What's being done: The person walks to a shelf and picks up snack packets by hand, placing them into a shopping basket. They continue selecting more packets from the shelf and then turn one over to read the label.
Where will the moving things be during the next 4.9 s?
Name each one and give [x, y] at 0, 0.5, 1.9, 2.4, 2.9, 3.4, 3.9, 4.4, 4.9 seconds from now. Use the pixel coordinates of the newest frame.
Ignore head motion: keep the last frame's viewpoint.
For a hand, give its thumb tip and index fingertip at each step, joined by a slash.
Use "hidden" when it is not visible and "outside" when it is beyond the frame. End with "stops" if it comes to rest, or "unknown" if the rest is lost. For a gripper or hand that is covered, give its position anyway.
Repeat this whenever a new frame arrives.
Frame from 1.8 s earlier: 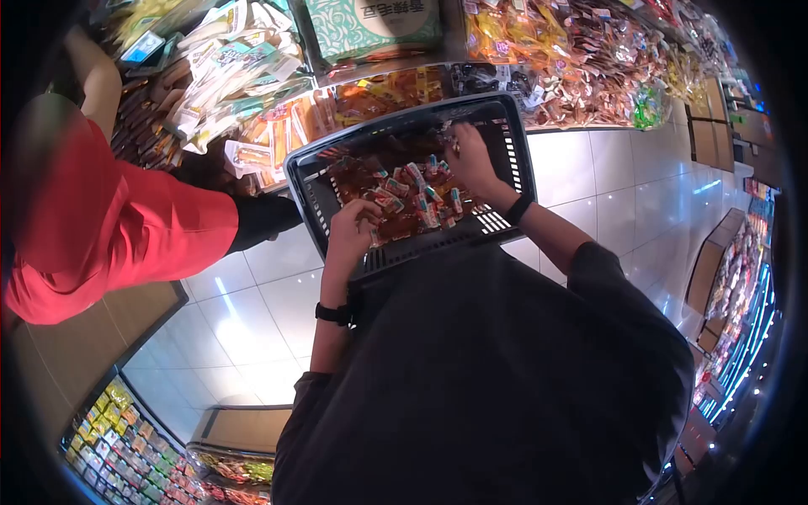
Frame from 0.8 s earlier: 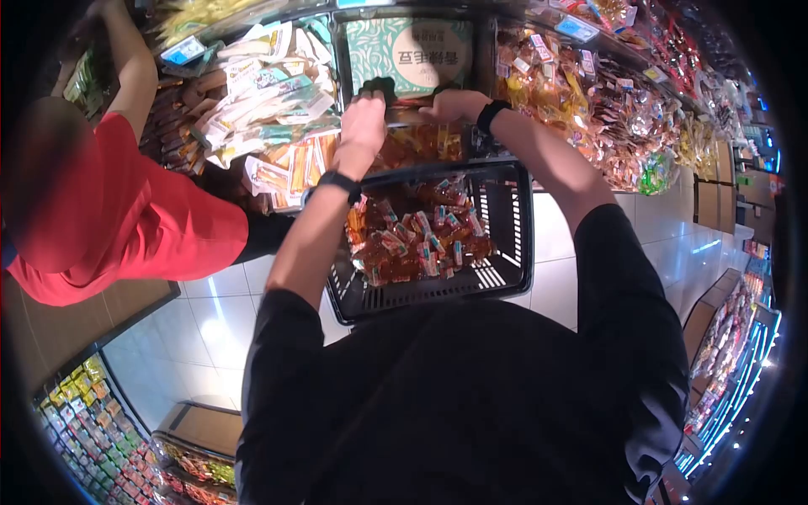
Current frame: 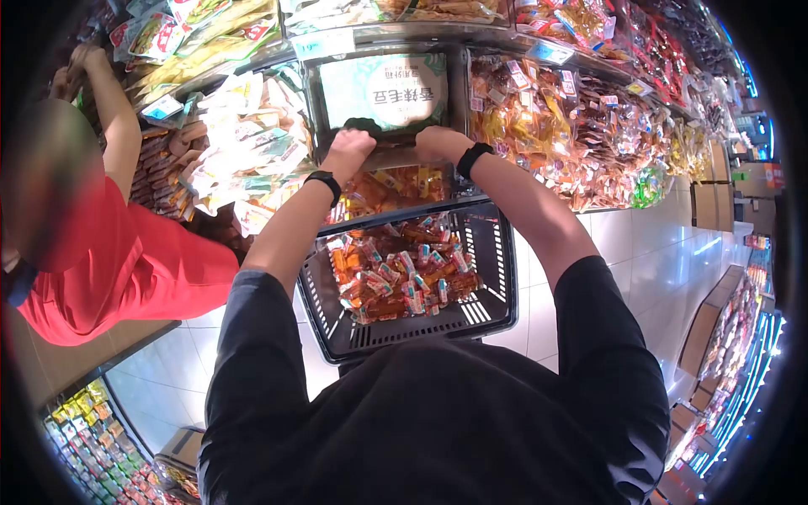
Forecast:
orange snack packet: hidden hidden [354, 282] [347, 294] [324, 328] [331, 386] [328, 432] [304, 466] [313, 463]
orange snack packet: hidden hidden hidden [443, 248] [397, 362] [415, 375] [418, 428] [424, 450] [415, 438]
left hand: [369, 144]/[374, 140] [353, 145]/[356, 146] [361, 279]/[368, 279] [360, 297]/[360, 285] [360, 337]/[349, 325] [379, 405]/[376, 367] [395, 452]/[357, 445] [384, 475]/[341, 463] [387, 463]/[349, 458]
right hand: [422, 153]/[426, 152] [407, 140]/[420, 146] [440, 245]/[442, 235] [455, 265]/[461, 258] [407, 388]/[401, 377] [452, 370]/[439, 359] [449, 431]/[428, 390] [454, 467]/[425, 442] [442, 430]/[432, 421]

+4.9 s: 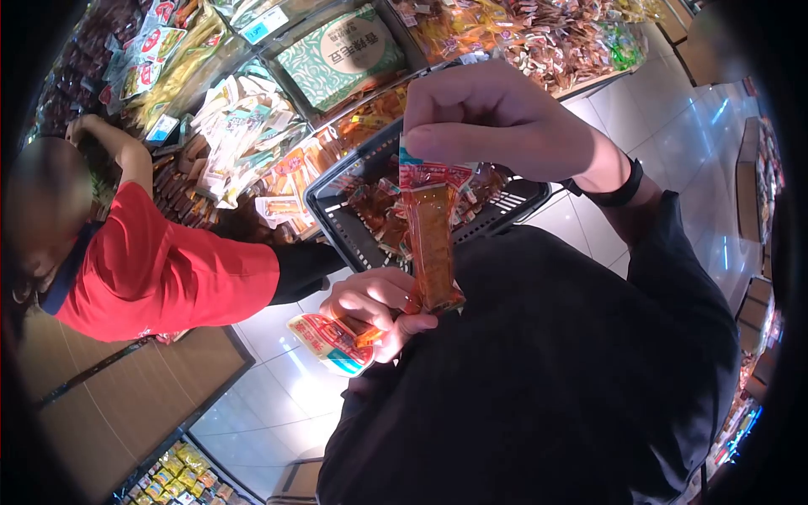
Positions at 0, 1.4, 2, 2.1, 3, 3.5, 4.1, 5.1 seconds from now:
orange snack packet: [343, 340] [336, 316] [352, 227] [347, 223] [334, 209] [334, 197] [371, 158] [336, 59]
orange snack packet: [433, 227] [415, 208] [381, 169] [381, 176] [330, 83] [329, 113] [337, 107] [337, 107]
left hand: [436, 320]/[387, 323] [410, 292]/[370, 296] [391, 220]/[375, 223] [383, 219]/[354, 227] [315, 196]/[340, 190] [314, 187]/[339, 169] [363, 183]/[370, 183] [368, 171]/[366, 166]
right hand: [420, 142]/[420, 162] [410, 140]/[411, 144] [384, 181]/[375, 172] [374, 159]/[362, 137] [341, 89]/[346, 85] [340, 105]/[329, 109] [377, 144]/[376, 140] [349, 68]/[354, 65]

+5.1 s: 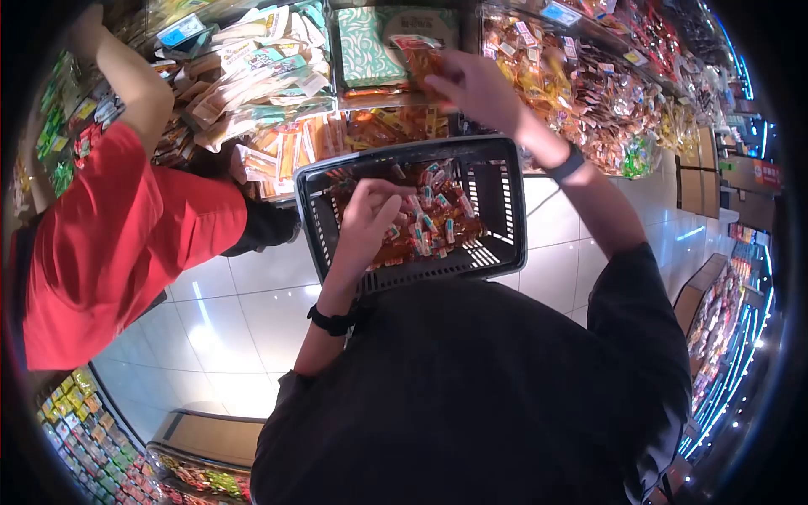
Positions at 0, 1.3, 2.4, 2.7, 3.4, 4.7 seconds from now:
orange snack packet: hidden hidden [392, 230] [393, 239] [366, 253] [391, 331]
orange snack packet: hidden hidden hidden [440, 181] [433, 280] [496, 292]
left hand: [395, 197]/[392, 189] [380, 241]/[381, 226] [399, 225]/[406, 220] [401, 240]/[410, 222] [414, 263]/[409, 243] [446, 348]/[444, 330]
right hand: [432, 82]/[434, 79] [448, 207]/[449, 193] [441, 213]/[439, 203] [447, 210]/[442, 197] [470, 283]/[472, 273] [519, 228]/[510, 209]

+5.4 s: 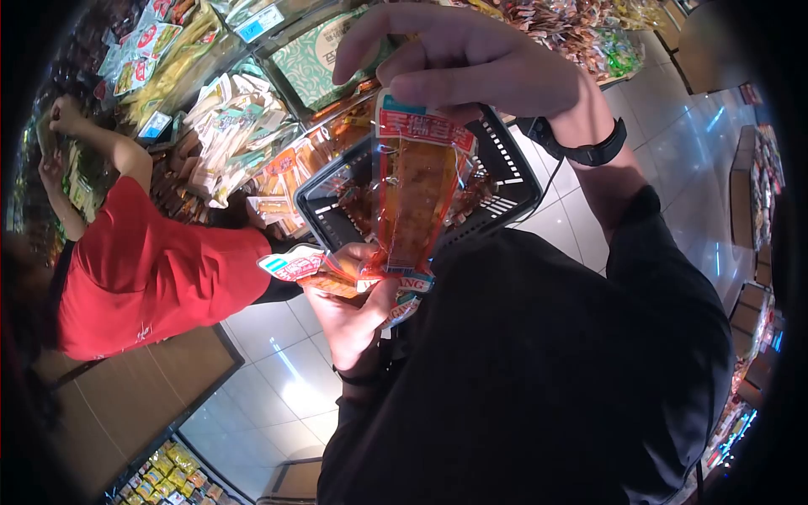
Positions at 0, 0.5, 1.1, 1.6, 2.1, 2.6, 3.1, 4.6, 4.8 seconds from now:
orange snack packet: [328, 280] [324, 277] [336, 214] [336, 206] [338, 203] [352, 193] [347, 196] [361, 175] [382, 168]
orange snack packet: [418, 196] [411, 195] [373, 171] [319, 64] [322, 118] [327, 111] [310, 102] [325, 102] [325, 102]
left hand: [389, 282]/[370, 258] [387, 282]/[365, 253] [377, 205]/[364, 204] [322, 194]/[346, 183] [325, 192]/[348, 182] [340, 184]/[353, 172] [336, 187]/[352, 176] [373, 189]/[377, 175] [392, 213]/[386, 202]
right hand: [401, 107]/[363, 94] [388, 114]/[338, 95] [387, 140]/[371, 140] [333, 65]/[330, 59] [331, 119]/[330, 120] [335, 107]/[321, 108] [324, 97]/[321, 97] [370, 160]/[368, 157] [386, 145]/[374, 119]

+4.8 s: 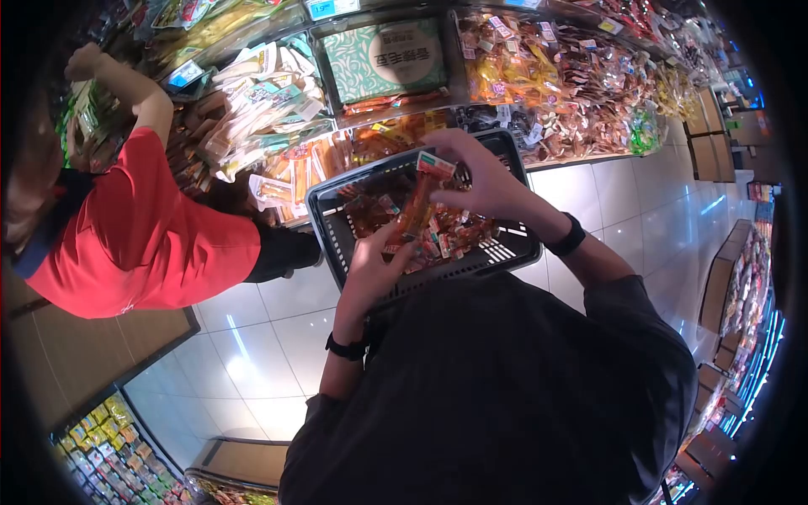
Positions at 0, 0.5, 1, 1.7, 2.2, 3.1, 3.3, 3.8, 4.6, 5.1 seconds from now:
orange snack packet: [419, 202] [403, 189] [436, 225] [435, 235] [395, 206] [393, 98] [392, 100] hidden hidden hidden
left hand: [413, 246]/[408, 232] [395, 234]/[403, 229] [424, 294]/[437, 276] [421, 297]/[427, 284] [387, 229]/[384, 207] [371, 230]/[373, 219] [379, 227]/[379, 216] [384, 241]/[379, 231] [404, 230]/[396, 216] [390, 253]/[392, 242]
right hand: [434, 186]/[430, 155] [418, 151]/[403, 134] [435, 160]/[400, 143] [434, 180]/[398, 164] [422, 205]/[415, 193] [406, 102]/[413, 100] [403, 106]/[414, 101] [455, 204]/[459, 197] [452, 211]/[450, 201] [409, 233]/[406, 224]

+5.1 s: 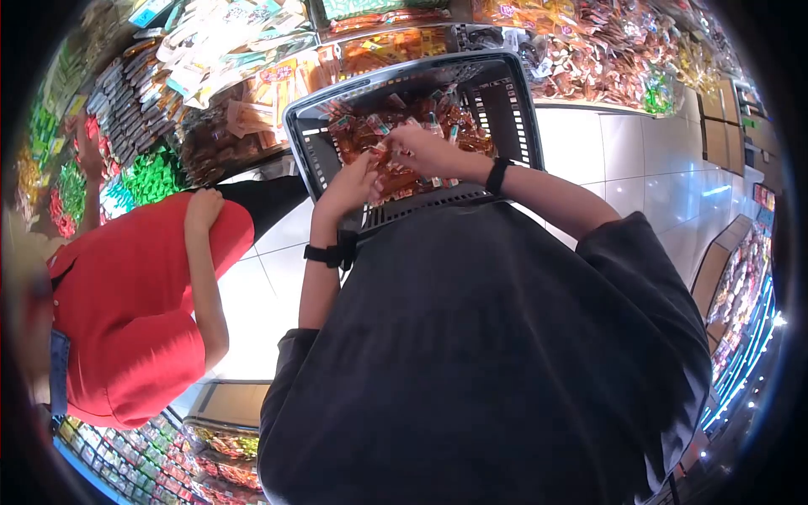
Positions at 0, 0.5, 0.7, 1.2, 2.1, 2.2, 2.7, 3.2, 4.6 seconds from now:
orange snack packet: [376, 158] [337, 156] [309, 159] [299, 121] [269, 160] [266, 167] [263, 175] [259, 183] [284, 159]
orange snack packet: hidden [393, 154] [398, 146] [391, 154] [403, 180] [403, 193] [389, 207] [391, 214] [361, 162]
left hand: [375, 175]/[379, 163] [348, 180]/[351, 164] [336, 165]/[329, 165] [339, 126]/[342, 125] [324, 152]/[323, 143] [324, 166]/[319, 155] [299, 158]/[300, 146] [303, 174]/[296, 156] [291, 164]/[335, 117]
right hand: [397, 153]/[394, 143] [405, 183]/[395, 168] [404, 165]/[408, 155] [421, 182]/[430, 171] [457, 219]/[456, 203] [456, 230]/[457, 213] [441, 252]/[447, 232] [443, 261]/[450, 239] [405, 212]/[409, 213]

